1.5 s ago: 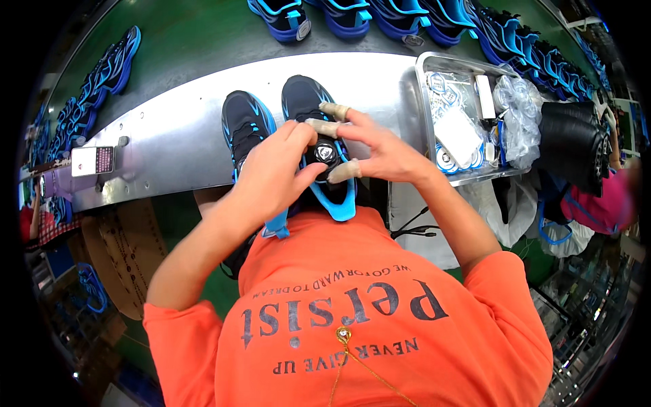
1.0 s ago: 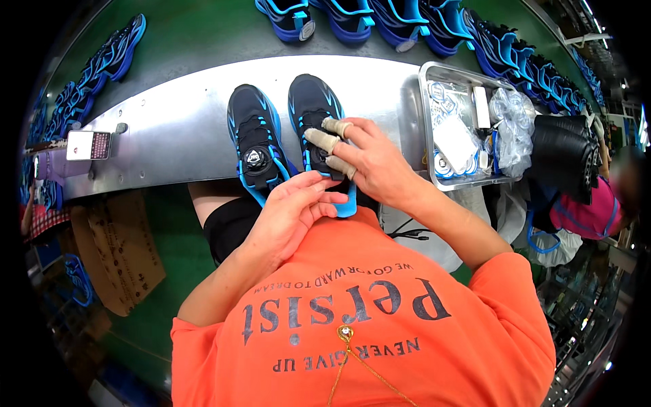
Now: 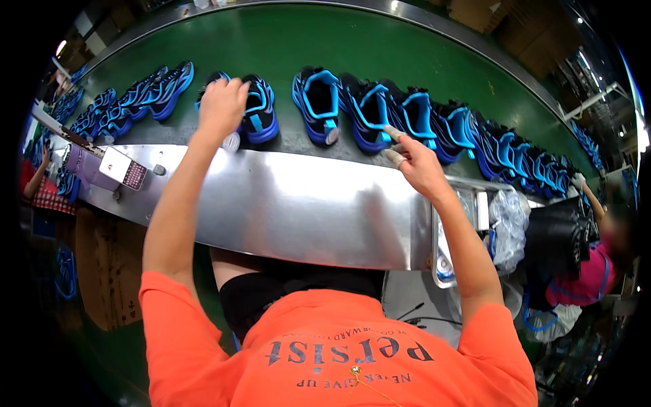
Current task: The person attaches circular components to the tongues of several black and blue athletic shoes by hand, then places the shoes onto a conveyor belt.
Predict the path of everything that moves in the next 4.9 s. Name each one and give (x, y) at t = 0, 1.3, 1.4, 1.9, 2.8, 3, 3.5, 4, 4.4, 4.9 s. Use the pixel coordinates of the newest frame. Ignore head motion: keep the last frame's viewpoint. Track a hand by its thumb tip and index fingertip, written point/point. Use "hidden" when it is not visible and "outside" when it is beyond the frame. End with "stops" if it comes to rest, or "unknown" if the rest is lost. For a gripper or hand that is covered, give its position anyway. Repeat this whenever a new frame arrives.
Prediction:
black and blue athletic shoe: (217, 107) (205, 113) stops
black and blue athletic shoe: (258, 108) (244, 115) stops
black and blue athletic shoe: (317, 104) (309, 237) stops
black and blue athletic shoe: (367, 114) (354, 240) (355, 240) (360, 239) (362, 242) (362, 241) (365, 242) (365, 240) (367, 237) (363, 236)
left hand: (248, 94)/(238, 93) (319, 275)/(326, 265) (322, 265)/(330, 252) (337, 277)/(331, 257) (319, 257)/(322, 239) (315, 260)/(324, 233) (337, 280)/(344, 265) (368, 265)/(372, 265) (365, 268)/(373, 269) (364, 267)/(370, 272)
right hand: (385, 156)/(388, 129) (375, 263)/(356, 231) (371, 256)/(348, 227) (367, 271)/(354, 246) (365, 251)/(358, 238) (365, 258)/(354, 243) (369, 261)/(358, 247) (370, 255)/(361, 234) (375, 258)/(362, 242) (365, 257)/(362, 238)

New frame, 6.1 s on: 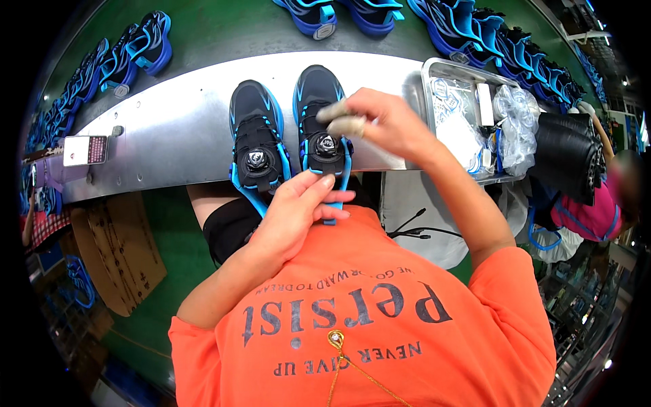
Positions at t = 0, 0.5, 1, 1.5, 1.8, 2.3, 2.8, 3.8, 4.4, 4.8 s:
black and blue athletic shoe: (258, 148) (258, 148) (258, 148) (258, 148) (258, 148) (258, 148) (259, 153) (252, 155) (249, 153) (242, 155)
left hand: (331, 175)/(340, 179) (322, 181)/(334, 179) (314, 190)/(333, 191) (336, 151)/(307, 144) (332, 141)/(306, 169) (320, 187)/(334, 189) (271, 160)/(261, 141) (264, 172)/(266, 139) (269, 168)/(267, 137) (268, 174)/(270, 141)
right hand: (335, 133)/(326, 117) (324, 163)/(311, 139) (337, 143)/(325, 115) (324, 172)/(311, 117) (328, 170)/(316, 120) (329, 160)/(310, 129) (304, 122)/(291, 81) (255, 115)/(240, 87) stops

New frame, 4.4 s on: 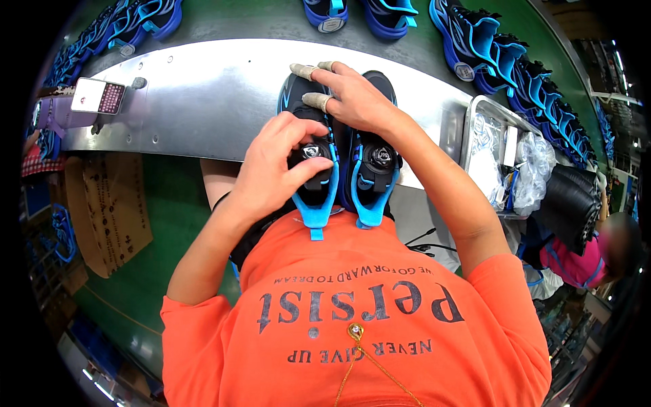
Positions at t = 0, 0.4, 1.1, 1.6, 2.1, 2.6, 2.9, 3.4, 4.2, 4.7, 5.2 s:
black and blue athletic shoe: (309, 148) (307, 149) (298, 143) (297, 145) (312, 126) outside stops
black and blue athletic shoe: (374, 151) (374, 151) (374, 151) (374, 151) (366, 146) outside stops
black and blue athletic shoe: (325, 10) (325, 10) (325, 10) (325, 10) (325, 10) (325, 10) (325, 10) outside (319, 130) (326, 145) (332, 140)
black and blue athletic shoe: (389, 15) (389, 15) (389, 15) (389, 15) (389, 15) (389, 15) (389, 15) (389, 15) (379, 113) (382, 141) (387, 140)
left hand: (318, 165)/(322, 132) (317, 171)/(325, 137) (299, 184)/(316, 174) (297, 180)/(313, 170) (345, 183)/(344, 174) (282, 12)/outside (357, 122)/(358, 114) (319, 8)/outside (353, 206)/(342, 178) (345, 175)/(362, 156) (341, 166)/(357, 140)
right hand: (307, 102)/(297, 70) (309, 100)/(295, 68) (312, 163)/(287, 140) (298, 168)/(294, 143) (364, 103)/(345, 84) (386, 123)/(367, 97) (369, 176)/(339, 146) (390, 15)/outside (410, 192)/(393, 180) (408, 178)/(393, 149) (411, 169)/(389, 146)

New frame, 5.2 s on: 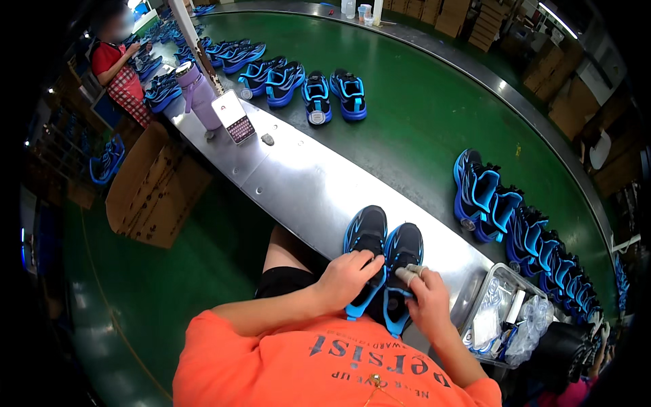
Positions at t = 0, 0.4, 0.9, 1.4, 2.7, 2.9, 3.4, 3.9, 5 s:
black and blue athletic shoe: (364, 256) (366, 258) (367, 260) (372, 264) (381, 268) (377, 266) (379, 267) (375, 265) (370, 264)
black and blue athletic shoe: (402, 275) (406, 277) (409, 278) (411, 282) (418, 285) (415, 284) stops
left hand: (362, 276)/(381, 261) (369, 288)/(384, 274) (389, 277)/(388, 265) (384, 279)/(389, 267) (379, 280)/(390, 260) (374, 280)/(383, 263) (375, 278)/(384, 263) (370, 277)/(381, 260) (359, 289)/(370, 292)
right hand: (410, 296)/(400, 272) (411, 303)/(399, 284) (417, 298)/(411, 279) (417, 298)/(415, 277) (413, 309)/(414, 289) (412, 300)/(417, 282) (410, 304)/(414, 286) (410, 299)/(416, 280) (371, 280)/(367, 263)

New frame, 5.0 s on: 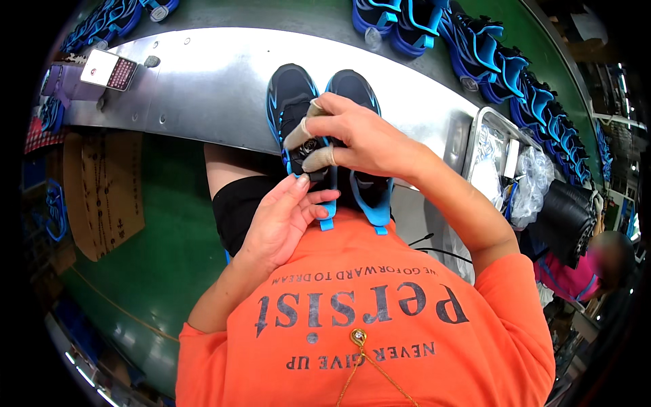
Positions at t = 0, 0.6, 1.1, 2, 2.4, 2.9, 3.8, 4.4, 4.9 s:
black and blue athletic shoe: (300, 140) (304, 137) (297, 111) outside stops
black and blue athletic shoe: (364, 148) (364, 148) (361, 133) outside stops
black and blue athletic shoe: (373, 17) (373, 17) (373, 17) (348, 55) (330, 136) (331, 143) (323, 144) (335, 145) (346, 147)
black and blue athletic shoe: (418, 25) (418, 25) (418, 25) (407, 75) (391, 138) (389, 151) (387, 151) (394, 151) (397, 151)
left hand: (301, 178)/(317, 175) (322, 204)/(336, 193) (333, 154)/(327, 155) (346, 104)/(339, 91) (314, 161)/(307, 115) (310, 177)/(334, 156) (355, 179)/(348, 162) (358, 166)/(368, 152) (353, 169)/(367, 147)
right hand: (309, 162)/(297, 141) (390, 153)/(376, 130) (397, 138)/(389, 113) (403, 128)/(404, 111) (404, 158)/(414, 110) (391, 197)/(383, 171) (395, 186)/(380, 170) (405, 175)/(398, 153) (400, 184)/(395, 152)

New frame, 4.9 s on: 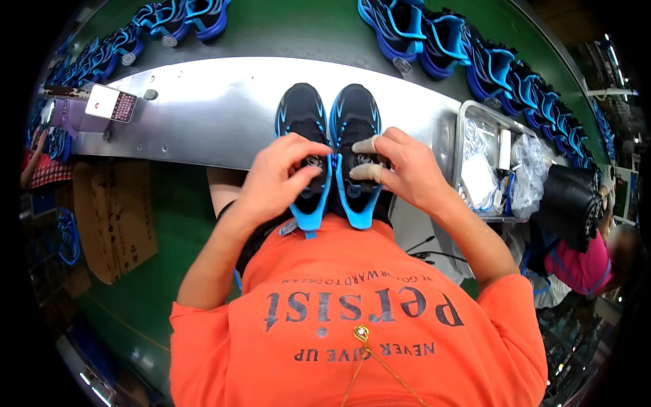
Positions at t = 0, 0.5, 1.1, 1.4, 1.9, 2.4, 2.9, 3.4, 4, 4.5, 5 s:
black and blue athletic shoe: (304, 155) (303, 154) (303, 156) (302, 156) (300, 154) (299, 153) (297, 154) (297, 153) (289, 153) stops
left hand: (315, 175)/(325, 152) (314, 170)/(316, 148) (312, 175)/(317, 149) (311, 173)/(316, 147) (312, 172)/(313, 146) (309, 171)/(311, 149) (304, 166)/(309, 139) (309, 169)/(309, 144) (282, 174)/(303, 178) (287, 183)/(303, 178) (291, 188)/(305, 177)
right hand: (364, 184)/(355, 153) (371, 182)/(353, 156) (360, 182)/(355, 160) (355, 180)/(353, 159) (351, 181)/(351, 159) (351, 183)/(350, 158) (352, 167)/(352, 137) (342, 153)/(334, 142) (287, 136)/(276, 127) (302, 171)/(276, 158) (290, 170)/(285, 154)

